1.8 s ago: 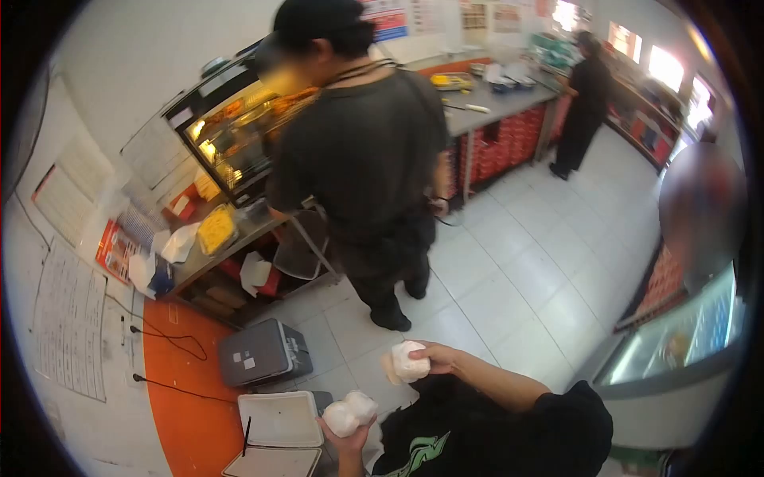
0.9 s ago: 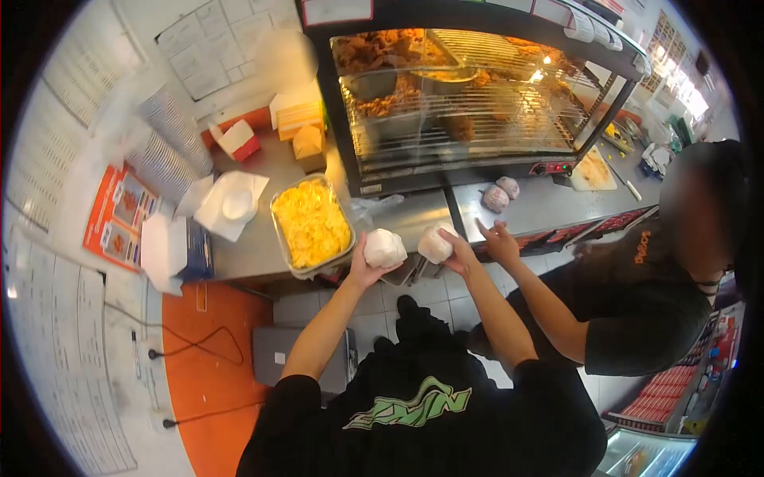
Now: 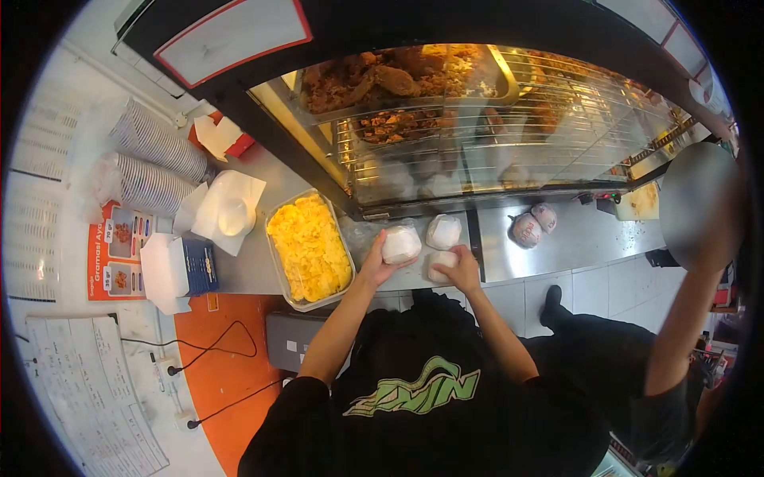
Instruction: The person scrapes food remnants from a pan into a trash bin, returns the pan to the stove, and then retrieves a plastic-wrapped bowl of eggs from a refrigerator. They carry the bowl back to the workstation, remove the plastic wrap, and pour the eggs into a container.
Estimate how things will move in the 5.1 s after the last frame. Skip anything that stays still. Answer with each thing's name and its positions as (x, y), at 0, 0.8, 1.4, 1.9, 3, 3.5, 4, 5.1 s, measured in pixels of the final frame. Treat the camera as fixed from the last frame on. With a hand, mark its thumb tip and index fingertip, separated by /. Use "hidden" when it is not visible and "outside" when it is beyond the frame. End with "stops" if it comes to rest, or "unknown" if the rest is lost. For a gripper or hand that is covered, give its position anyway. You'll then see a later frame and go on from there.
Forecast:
white wrapped packet: (399, 246) (359, 309) (386, 274) (396, 285) hidden hidden hidden hidden
left hand: (380, 230)/(402, 230) (354, 288)/(374, 286) (392, 272)/(371, 256) (437, 309)/(426, 291) unknown
right hand: (437, 270)/(452, 253) (404, 231)/(401, 231) (449, 312)/(457, 303) (474, 428)/(477, 427) unknown

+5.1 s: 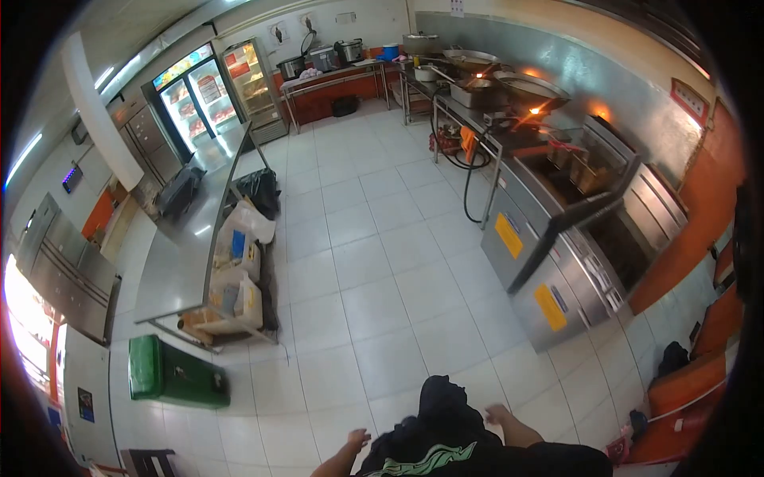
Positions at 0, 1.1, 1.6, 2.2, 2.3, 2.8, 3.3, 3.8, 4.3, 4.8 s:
small black ladle: hidden hidden hidden (414, 70) (414, 70) (419, 54) (443, 54) (437, 52) (438, 47) (419, 47)
left hand: (365, 426)/(366, 425) (333, 172)/(333, 176) (341, 138)/(342, 141) (355, 98)/(355, 100) (358, 95)/(358, 98) (370, 91)/(371, 94) (379, 76)/(379, 79) (374, 95)/(374, 98) (379, 86)/(380, 89) (399, 57)/(400, 58)
right hand: (486, 417)/(487, 414) (421, 208)/(425, 210) (387, 112)/(388, 114) (398, 75)/(401, 75) (406, 71)/(410, 71) (416, 57)/(418, 57) (444, 54)/(446, 55) (437, 52)/(436, 53) (437, 47)/(440, 47) (412, 48)/(412, 48)

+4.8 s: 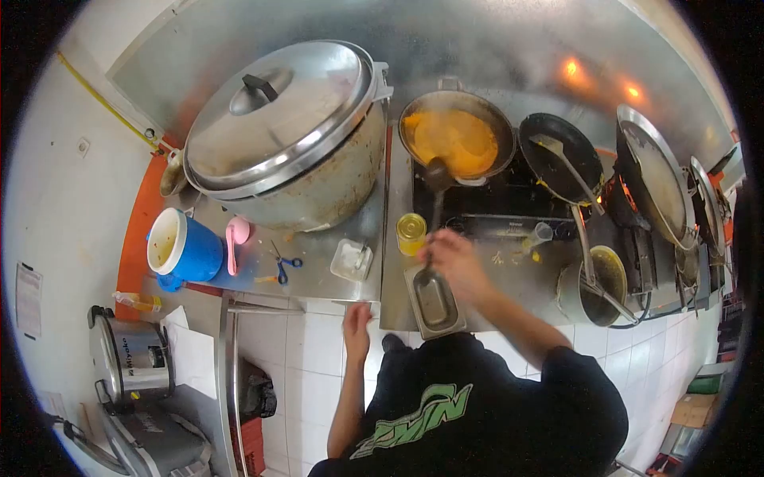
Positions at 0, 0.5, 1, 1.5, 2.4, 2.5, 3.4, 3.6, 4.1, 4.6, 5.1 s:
small black ladle: (437, 197) (373, 276) (385, 272) (437, 280) (418, 314) (418, 314) (418, 314) (418, 314) (418, 314) (418, 314) hidden
slotted spatula: (566, 163) (566, 163) (566, 163) (566, 163) (566, 163) (566, 163) (572, 164) (592, 201) (569, 159) (559, 181) (559, 181)
left hand: (365, 309)/(368, 307) (387, 321)/(393, 324) (397, 323)/(402, 324) (424, 334)/(421, 334) (385, 309)/(382, 305) (373, 307)/(371, 302) (589, 241)/(587, 245) (577, 240)/(576, 245) (568, 266)/(564, 268) (529, 362)/(528, 363) (562, 430)/(558, 429)
right hand: (436, 245)/(430, 242) (456, 235)/(463, 225) (457, 230)/(464, 239) (442, 305)/(438, 315) (538, 284)/(548, 272) (588, 260)/(599, 252) (597, 186)/(595, 184) (628, 217)/(621, 214) (593, 193)/(595, 176) (594, 347)/(602, 335) (534, 451)/(537, 448)

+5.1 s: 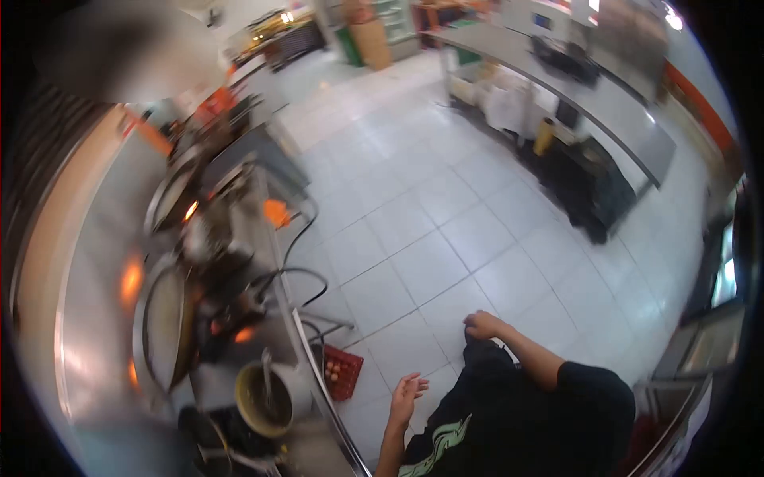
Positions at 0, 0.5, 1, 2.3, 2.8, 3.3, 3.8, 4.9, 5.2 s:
left hand: (415, 382)/(419, 376) (434, 216)/(436, 218) unknown
right hand: (471, 332)/(466, 325) (474, 212)/(469, 212) (513, 229)/(513, 234) (421, 44)/(420, 47) (419, 15)/(419, 16) (442, 20)/(442, 23) (469, 2)/(469, 3) (543, 29)/(544, 31) (561, 33)/(562, 34)

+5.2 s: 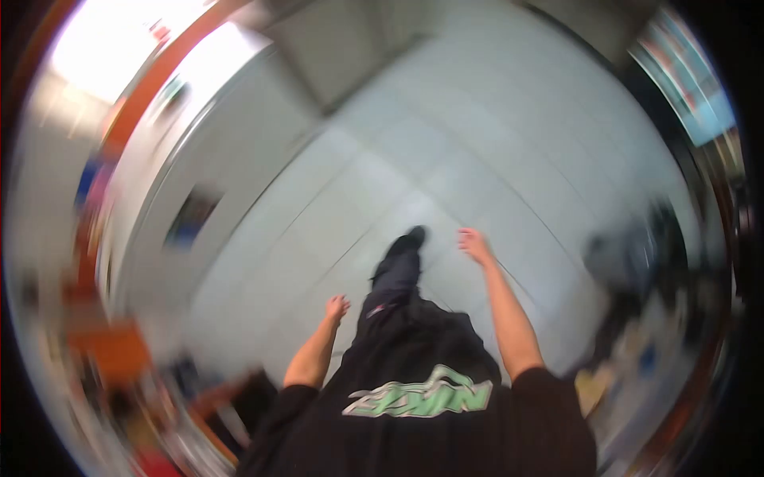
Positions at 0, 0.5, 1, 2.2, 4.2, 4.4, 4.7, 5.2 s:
left hand: (343, 295)/(345, 295) (469, 139)/(467, 142) (566, 154)/(562, 157) (613, 153)/(609, 156) (571, 344)/(571, 341) (529, 430)/(528, 426) outside outside
right hand: (463, 237)/(459, 231) (525, 341)/(523, 341) (628, 238)/(626, 239) (625, 238)/(621, 239) (476, 391)/(472, 388) (446, 380)/(445, 376) (413, 421)/(412, 416) outside

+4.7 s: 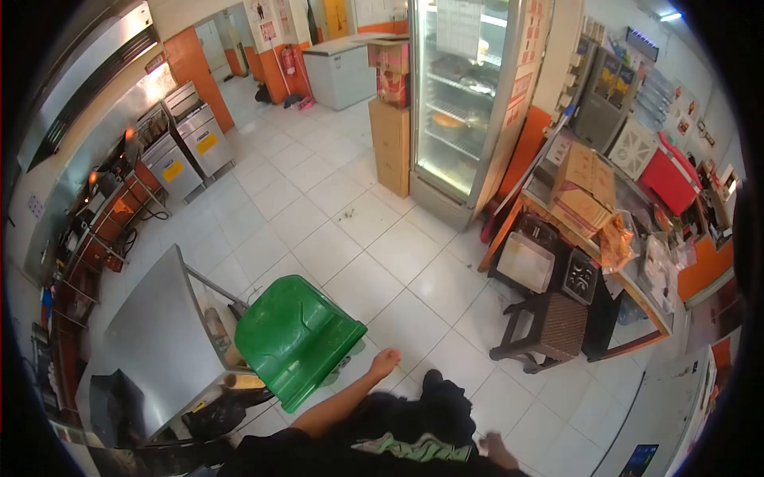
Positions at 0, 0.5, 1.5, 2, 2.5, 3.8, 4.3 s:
left hand: (399, 354)/(400, 355) (408, 236)/(417, 236) (190, 138)/(198, 132) (139, 192)/(141, 196) (111, 218)/(113, 221) (66, 254)/(68, 253) (60, 260)/(62, 260)
right hand: (485, 431)/(483, 431) (463, 244)/(462, 246) (246, 148)/(248, 150) (224, 200)/(227, 201) (130, 223)/(131, 224) (63, 254)/(64, 256) (68, 234)/(69, 232)

